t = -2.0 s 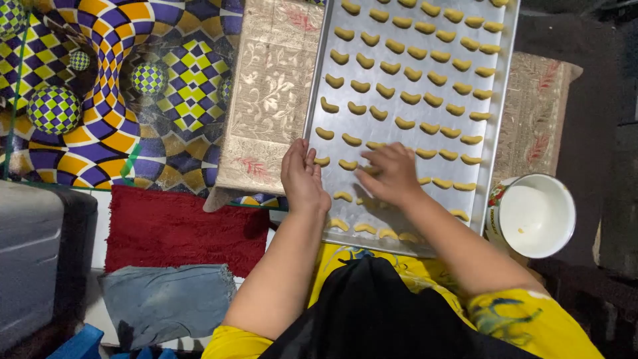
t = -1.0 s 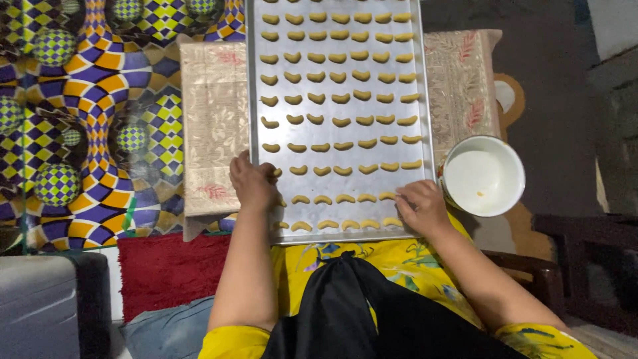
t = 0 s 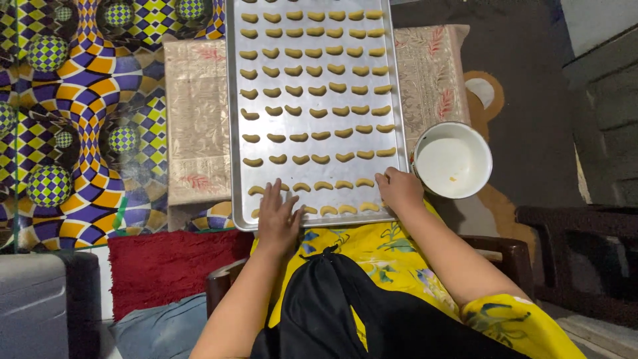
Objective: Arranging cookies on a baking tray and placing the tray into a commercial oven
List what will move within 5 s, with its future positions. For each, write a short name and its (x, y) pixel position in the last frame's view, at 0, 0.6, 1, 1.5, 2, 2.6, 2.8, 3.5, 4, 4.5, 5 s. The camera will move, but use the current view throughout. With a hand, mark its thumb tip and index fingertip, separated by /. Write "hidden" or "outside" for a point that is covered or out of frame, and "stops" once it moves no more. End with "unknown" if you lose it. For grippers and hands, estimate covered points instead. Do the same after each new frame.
left hand: (301, 209)/(298, 200) (307, 201)/(303, 192) (309, 203)/(305, 194) (311, 204)/(307, 195) (311, 205)/(308, 195) (288, 184)/(282, 175) (281, 166)/(275, 157) (280, 122)/(278, 117) (280, 126)/(279, 118) (296, 169)/(285, 149) (318, 190)/(312, 175)
right hand: (377, 177)/(386, 181) (385, 188)/(387, 189) (373, 191)/(377, 183) (372, 198)/(365, 193) (360, 195)/(368, 189) (355, 176)/(359, 168) (324, 160)/(330, 147) (295, 118)/(296, 114) (297, 127)/(294, 107) (373, 171)/(371, 164) (370, 198)/(367, 184)

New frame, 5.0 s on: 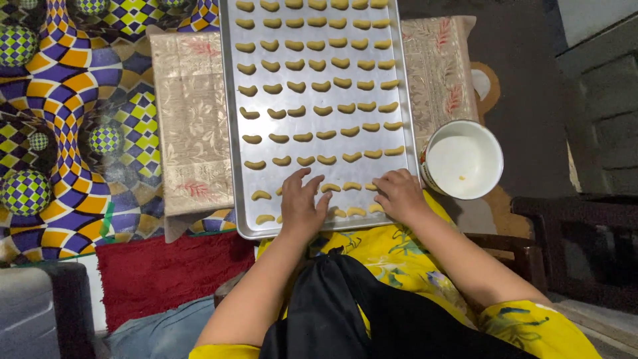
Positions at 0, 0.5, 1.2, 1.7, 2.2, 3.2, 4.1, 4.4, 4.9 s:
left hand: (327, 194)/(321, 178) (329, 201)/(320, 181) (328, 205)/(321, 184) (312, 205)/(307, 184) (314, 203)/(310, 183) (315, 205)/(312, 184) (314, 204)/(310, 183) (313, 204)/(310, 183) (303, 203)/(300, 183)
right hand: (377, 198)/(374, 184) (379, 195)/(377, 181) (393, 191)/(393, 183) (352, 191)/(355, 189) (360, 187)/(364, 182) (376, 198)/(378, 180) (336, 196)/(335, 185) (328, 199)/(331, 198) (328, 202)/(344, 201)

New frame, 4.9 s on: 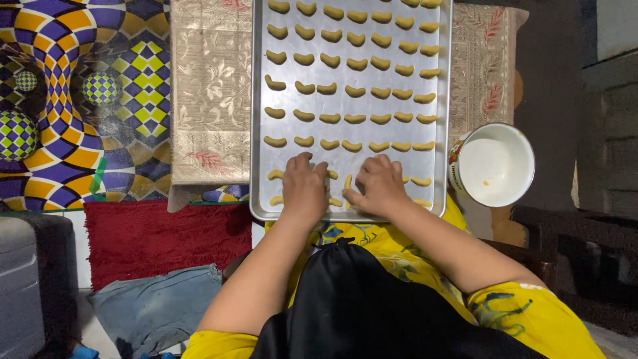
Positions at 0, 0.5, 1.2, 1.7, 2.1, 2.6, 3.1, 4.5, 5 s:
crescent dough cookie: (332, 175) (332, 175) (327, 175) (335, 166) (339, 159) (343, 159) (328, 176) hidden hidden
left hand: (322, 189)/(321, 167) (315, 191)/(318, 174) (308, 190)/(309, 169) (314, 184)/(315, 163) (298, 178)/(295, 154) (288, 166)/(285, 150) (279, 162)/(281, 147) (272, 169)/(258, 166) (278, 173)/(264, 162)
right hand: (348, 191)/(364, 192) (356, 186)/(359, 181) (332, 181)/(333, 169) (340, 167)/(340, 166) (336, 168)/(346, 163) (340, 167)/(346, 161) (333, 179)/(331, 173) (315, 166)/(312, 158) (307, 171)/(314, 168)

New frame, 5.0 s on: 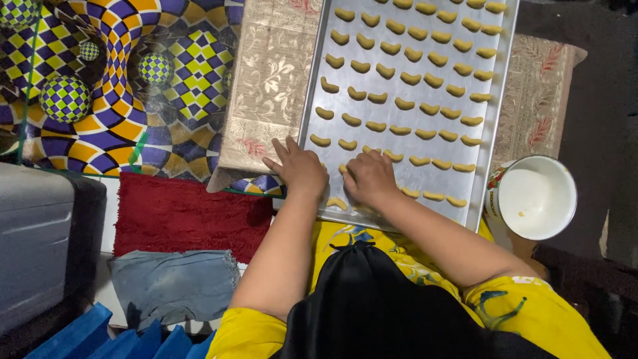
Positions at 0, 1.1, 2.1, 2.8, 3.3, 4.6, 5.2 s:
left hand: (318, 172)/(305, 159) (302, 134)/(293, 133) (300, 186)/(301, 172) (292, 176)/(297, 167) (299, 171)/(301, 160) (293, 140)/(298, 147) (296, 133)/(298, 140)
right hand: (345, 174)/(351, 172) (310, 181)/(317, 179) (339, 184)/(342, 176) (321, 151)/(321, 142) (318, 204)/(322, 203) (313, 202)/(315, 196) (314, 184)/(316, 172)

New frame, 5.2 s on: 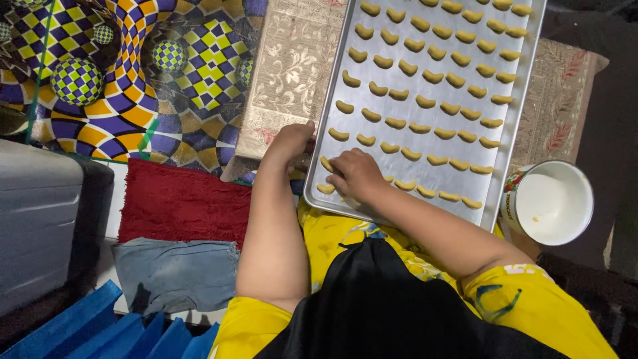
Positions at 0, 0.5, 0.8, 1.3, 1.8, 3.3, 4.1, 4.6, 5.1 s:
right hand: (329, 178)/(332, 166) (340, 176)/(340, 168) (353, 207)/(353, 197) (357, 197)/(353, 191) (356, 203)/(359, 198) (352, 198)/(355, 196) (358, 202)/(360, 194) (350, 204)/(351, 194) (362, 198)/(368, 193)

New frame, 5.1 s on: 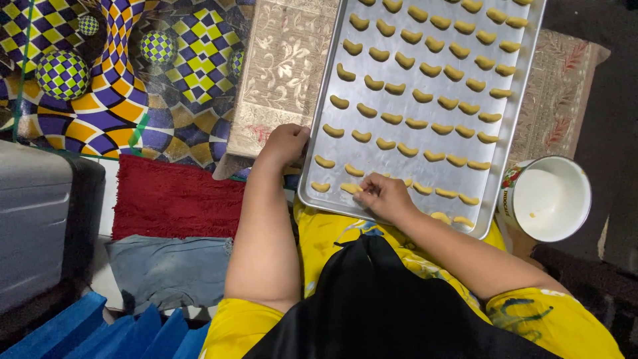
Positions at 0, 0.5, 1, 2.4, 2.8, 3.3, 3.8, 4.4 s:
crescent dough cookie: (351, 187) (350, 188) (371, 170) hidden hidden hidden hidden hidden
left hand: (311, 133)/(311, 137) (310, 133)/(310, 137) (368, 121)/(380, 132) (341, 141)/(399, 141) (353, 134)/(411, 134) (365, 142)/(414, 137) (346, 143)/(403, 136) (363, 144)/(403, 141)
right hand: (357, 196)/(364, 190) (359, 193)/(358, 184) (377, 173)/(377, 164) (364, 216)/(394, 149) (371, 188)/(413, 126) (365, 206)/(399, 144) (361, 222)/(383, 151) (376, 179)/(422, 125)

